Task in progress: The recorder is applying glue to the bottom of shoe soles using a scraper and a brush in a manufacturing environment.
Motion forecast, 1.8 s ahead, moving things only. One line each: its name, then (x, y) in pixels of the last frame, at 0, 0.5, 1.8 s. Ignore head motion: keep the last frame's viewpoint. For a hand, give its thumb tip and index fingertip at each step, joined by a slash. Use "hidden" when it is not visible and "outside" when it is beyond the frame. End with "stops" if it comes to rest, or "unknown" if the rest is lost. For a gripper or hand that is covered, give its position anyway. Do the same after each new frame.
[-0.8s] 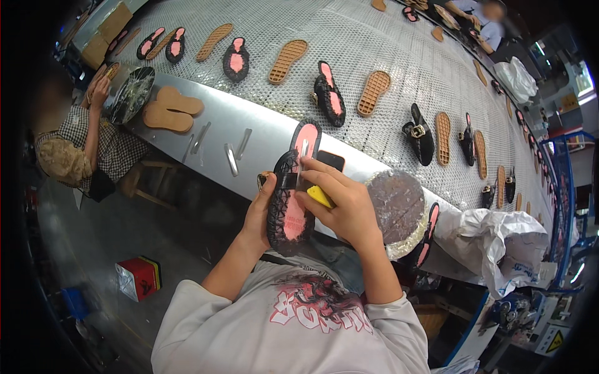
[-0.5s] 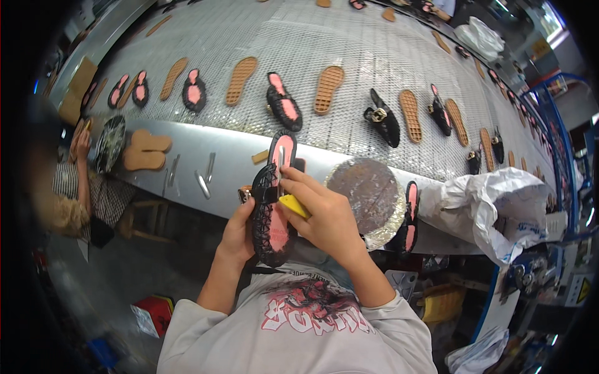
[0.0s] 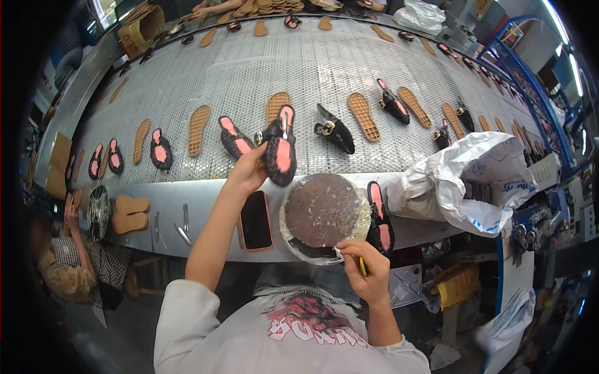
black shoe with pink underside: (281, 148) (313, 146) (313, 146)
yellow glue scraper: (362, 266) (382, 278) (374, 248)
black mule with gold buckle: (335, 131) (335, 131) (355, 202)
left hand: (265, 143)/(275, 143) (283, 143)/(279, 152) (332, 246)/(331, 204)
right hand: (348, 254)/(346, 250) (373, 268)/(372, 264) (347, 257)/(362, 213)

